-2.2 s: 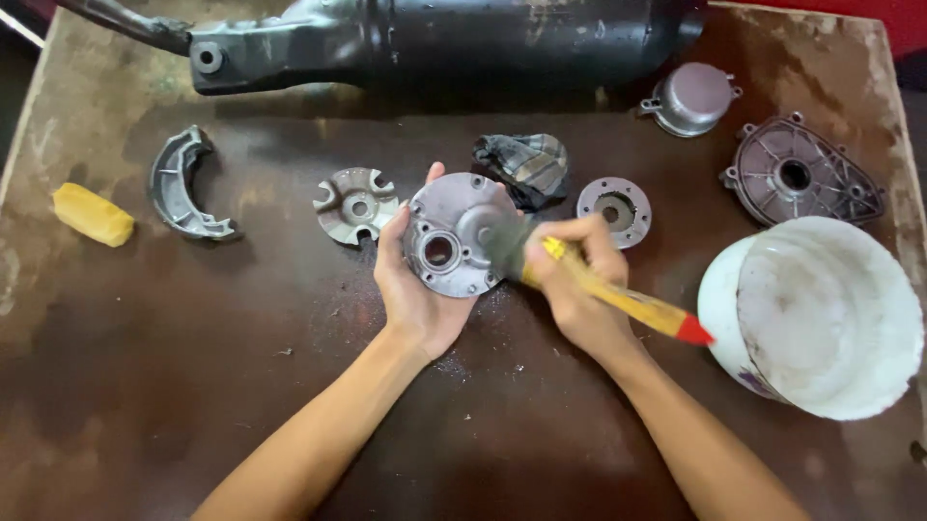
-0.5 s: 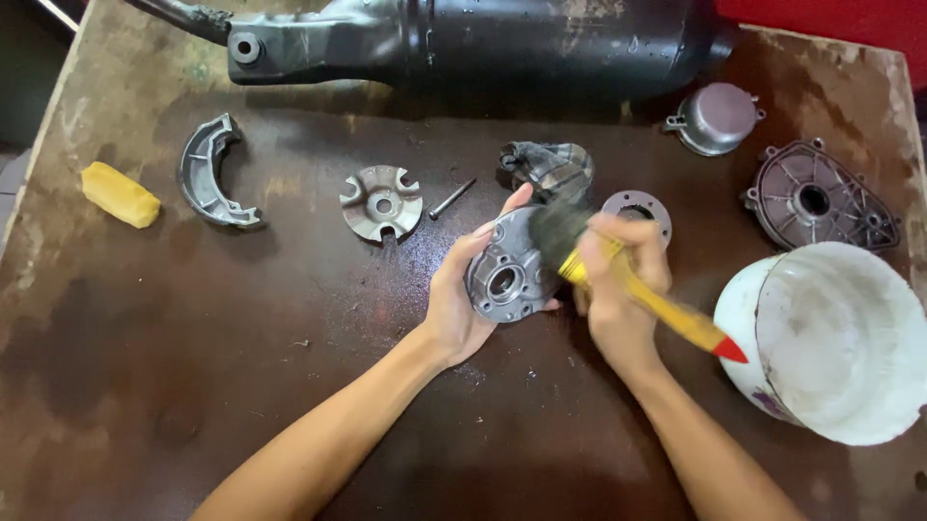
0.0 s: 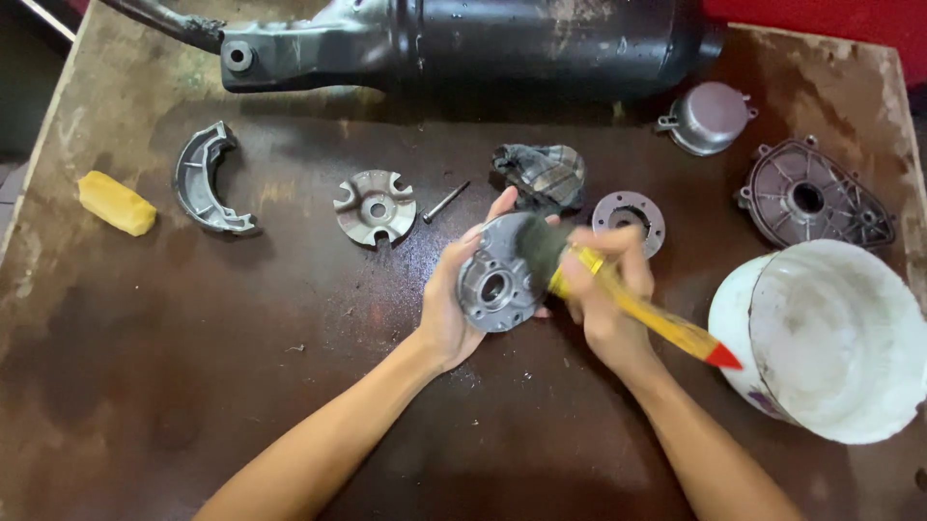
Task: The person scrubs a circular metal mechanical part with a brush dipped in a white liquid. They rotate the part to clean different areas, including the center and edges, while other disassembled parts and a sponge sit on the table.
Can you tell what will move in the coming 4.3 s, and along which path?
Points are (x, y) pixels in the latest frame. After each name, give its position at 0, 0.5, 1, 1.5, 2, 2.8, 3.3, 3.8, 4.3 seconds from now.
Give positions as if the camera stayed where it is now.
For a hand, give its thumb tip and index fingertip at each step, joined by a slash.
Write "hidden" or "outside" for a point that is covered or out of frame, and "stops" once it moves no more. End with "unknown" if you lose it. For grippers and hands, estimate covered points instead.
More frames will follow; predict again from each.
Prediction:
round silver metal gear cover: (507, 272) (484, 258) (478, 247) (498, 266) (500, 249) (508, 246) (503, 250) (517, 256) (527, 263)
yellow paintbrush with red tip: (620, 297) (604, 325) (601, 314) (616, 337) (663, 322) (623, 272) (621, 295) outside outside
left hand: (478, 233)/(521, 188) (437, 219)/(488, 177) (426, 210)/(483, 171) (454, 224)/(501, 197) (459, 223)/(481, 222) (455, 216)/(489, 177) (450, 219)/(480, 179) (459, 215)/(528, 199) (461, 205)/(533, 185)
right hand: (571, 263)/(586, 250) (529, 313)/(529, 303) (526, 296)/(528, 289) (553, 294)/(561, 274) (578, 293)/(581, 271) (567, 225)/(570, 217) (552, 252)/(558, 237) (873, 320)/(882, 312) (810, 270)/(815, 253)

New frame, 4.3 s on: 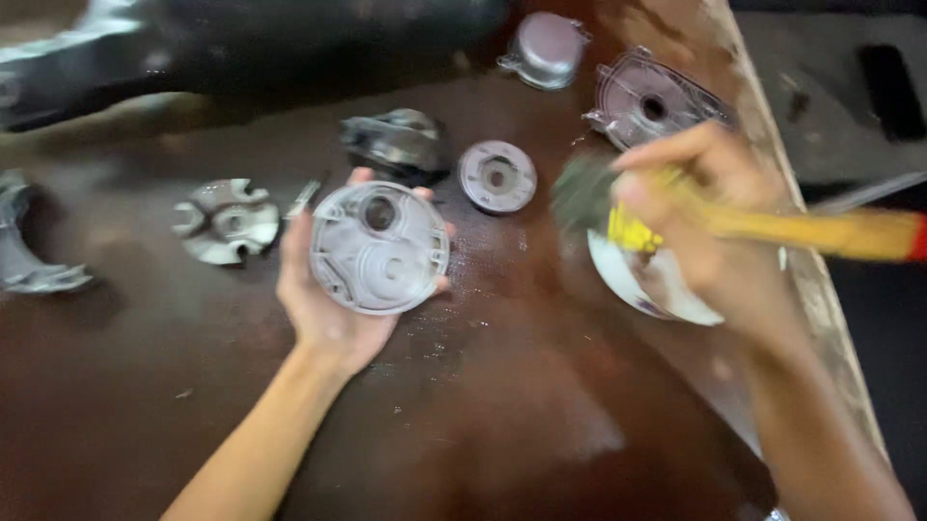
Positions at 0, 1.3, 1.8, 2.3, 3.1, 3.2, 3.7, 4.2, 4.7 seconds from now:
round silver metal gear cover: (378, 247) (351, 244) (350, 244) (349, 247) (350, 240) (348, 243) (355, 246) (351, 241) (347, 249)
yellow paintbrush with red tip: (731, 220) (471, 274) (484, 278) (484, 270) (491, 237) (467, 275) (460, 253) (465, 289) (477, 274)
left hand: (277, 205)/(362, 163) (284, 217)/(325, 161) (277, 224)/(321, 168) (277, 226)/(319, 171) (278, 222)/(322, 165) (276, 220)/(320, 165) (291, 216)/(329, 163) (285, 216)/(320, 159) (280, 223)/(325, 169)
right hand: (627, 187)/(632, 169) (406, 223)/(409, 215) (415, 252)/(413, 246) (409, 275)/(407, 268) (421, 224)/(417, 212) (410, 231)/(408, 214) (401, 211)/(396, 186) (400, 248)/(402, 237) (417, 238)/(412, 232)

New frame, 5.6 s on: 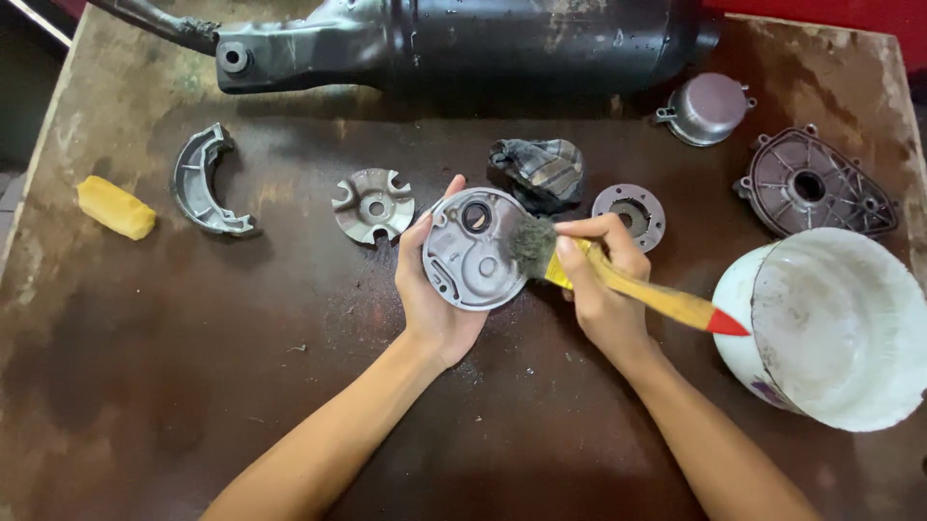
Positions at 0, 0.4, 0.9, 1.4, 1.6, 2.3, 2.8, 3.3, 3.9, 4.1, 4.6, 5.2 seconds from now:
yellow paintbrush with red tip: (626, 284) (591, 319) (586, 305) (584, 302) (577, 318) (596, 312) (589, 327) (590, 318) (611, 290) (592, 299) (585, 303) (615, 281)
right hand: (554, 254)/(548, 248) (514, 301)/(506, 291) (507, 302)/(497, 285) (503, 303)/(494, 282) (518, 274)/(518, 255) (548, 258)/(545, 248) (541, 271)/(540, 263) (535, 274)/(535, 268) (530, 276)/(536, 266) (514, 298)/(524, 284) (506, 294)/(514, 280) (549, 250)/(554, 243)

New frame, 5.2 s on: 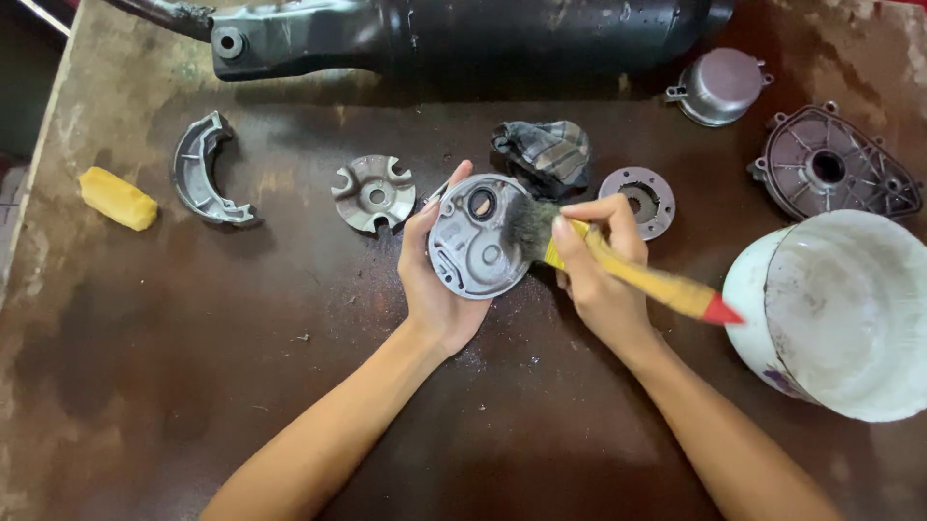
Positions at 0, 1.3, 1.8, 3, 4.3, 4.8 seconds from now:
yellow paintbrush with red tip: (620, 269) (610, 279) (604, 285) (599, 292) (579, 289) (572, 294)
right hand: (551, 238)/(557, 232) (550, 242)/(555, 231) (547, 246)/(552, 236) (543, 255)/(549, 246) (503, 287)/(502, 270) (505, 278)/(506, 254)

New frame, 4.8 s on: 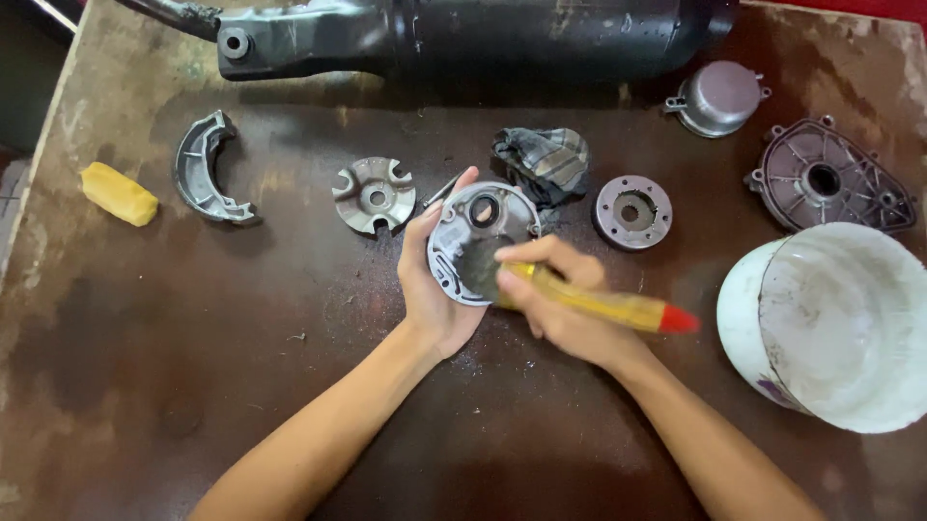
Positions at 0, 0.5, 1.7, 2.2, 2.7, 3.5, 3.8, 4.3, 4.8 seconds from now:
yellow paintbrush with red tip: (574, 297) (574, 295) (609, 302) (617, 294) (624, 281) (611, 299) (595, 312) (597, 304) (602, 285)
right hand: (506, 280)/(507, 256) (506, 277)/(519, 247) (554, 256)/(564, 245) (563, 249)/(567, 241) (567, 243)/(573, 236) (564, 243)/(573, 233) (543, 260)/(553, 249) (546, 255)/(554, 239) (557, 240)/(561, 227)

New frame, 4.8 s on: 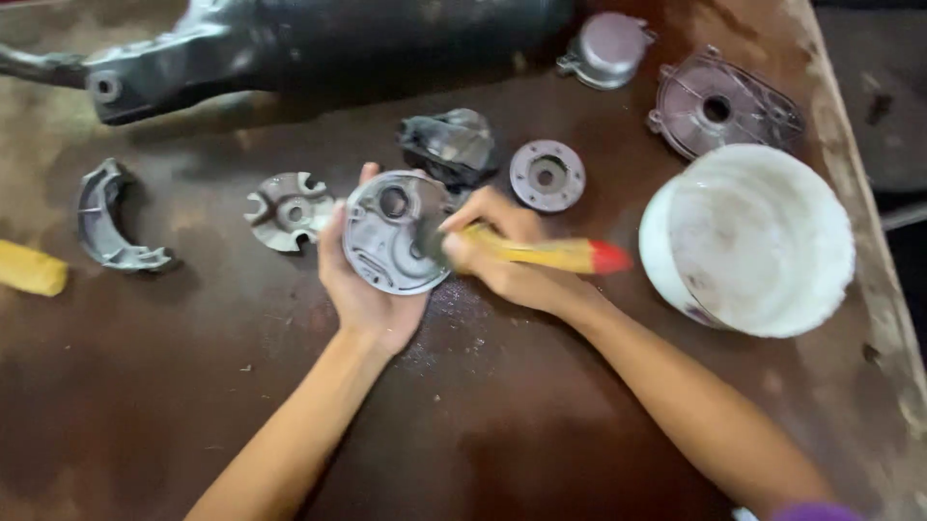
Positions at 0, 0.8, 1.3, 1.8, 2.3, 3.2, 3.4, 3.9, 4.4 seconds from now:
yellow paintbrush with red tip: (519, 252) (803, 217) (490, 237) (488, 194) (513, 215) (516, 256) (495, 306) (498, 298) (497, 298)
right hand: (466, 216)/(469, 202) (732, 225)/(726, 207) (429, 195)/(431, 181) (409, 169)/(415, 159) (444, 180)/(445, 162) (446, 264)/(436, 251) (430, 293)/(419, 266) (438, 278)/(432, 259) (433, 280)/(422, 266)

